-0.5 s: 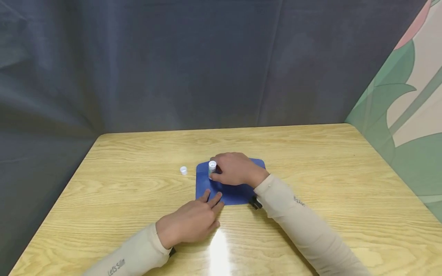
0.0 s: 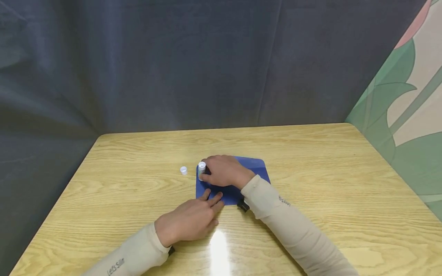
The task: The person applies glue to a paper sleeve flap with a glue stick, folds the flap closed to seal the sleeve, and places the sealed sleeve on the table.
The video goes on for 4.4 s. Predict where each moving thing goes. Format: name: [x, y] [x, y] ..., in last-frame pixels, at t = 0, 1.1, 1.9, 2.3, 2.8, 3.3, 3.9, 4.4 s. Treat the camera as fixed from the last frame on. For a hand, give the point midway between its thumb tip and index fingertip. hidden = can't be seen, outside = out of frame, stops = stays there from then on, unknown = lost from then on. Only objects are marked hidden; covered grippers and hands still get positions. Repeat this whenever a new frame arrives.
white and green glue stick: [202, 171] [199, 170] [199, 170] [203, 170] [236, 168] [259, 167] [265, 163] [238, 163]
right hand: [205, 170] [203, 173] [203, 174] [207, 174] [241, 173] [265, 172] [270, 167] [242, 167]

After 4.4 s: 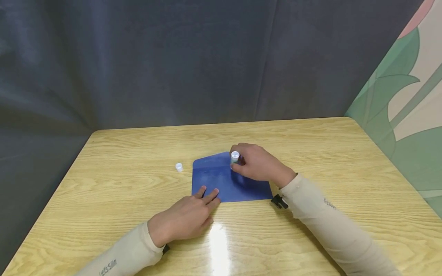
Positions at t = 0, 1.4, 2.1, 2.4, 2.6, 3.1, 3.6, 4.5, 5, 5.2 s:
white and green glue stick: [234, 160] [197, 168] [239, 167] [259, 164] [263, 163] [271, 156] [264, 163] [253, 177] [252, 185] [252, 185]
left hand: [221, 209] [221, 208] [221, 209] [222, 209] [222, 209] [221, 207] [220, 208] [223, 190] [211, 169] [212, 170]
right hand: [238, 164] [198, 170] [241, 171] [262, 169] [267, 169] [273, 161] [265, 165] [258, 183] [257, 189] [258, 190]

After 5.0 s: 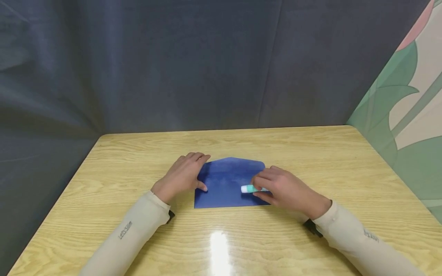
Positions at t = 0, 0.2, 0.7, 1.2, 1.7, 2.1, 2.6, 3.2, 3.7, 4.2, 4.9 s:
left hand: [215, 173] [215, 174] [217, 175] [216, 178] [216, 182] [215, 184] [214, 186] [216, 189] [216, 189] [218, 188] [225, 187]

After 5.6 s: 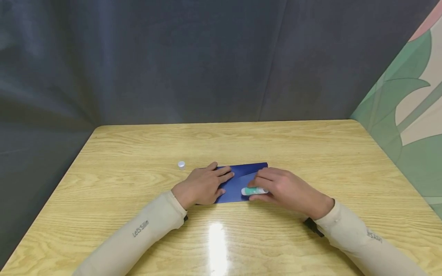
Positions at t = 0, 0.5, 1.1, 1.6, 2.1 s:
left hand: [235, 183] [244, 184] [252, 183] [253, 182] [246, 190]

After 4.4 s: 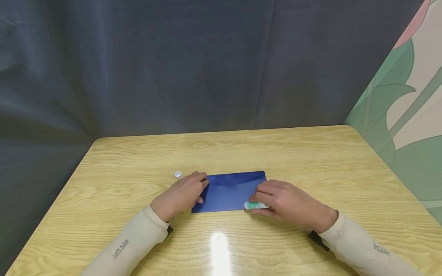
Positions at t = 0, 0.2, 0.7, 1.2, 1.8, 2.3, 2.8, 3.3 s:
left hand: [211, 192] [214, 192] [217, 191] [226, 197] [227, 197] [237, 195] [240, 193] [246, 190]

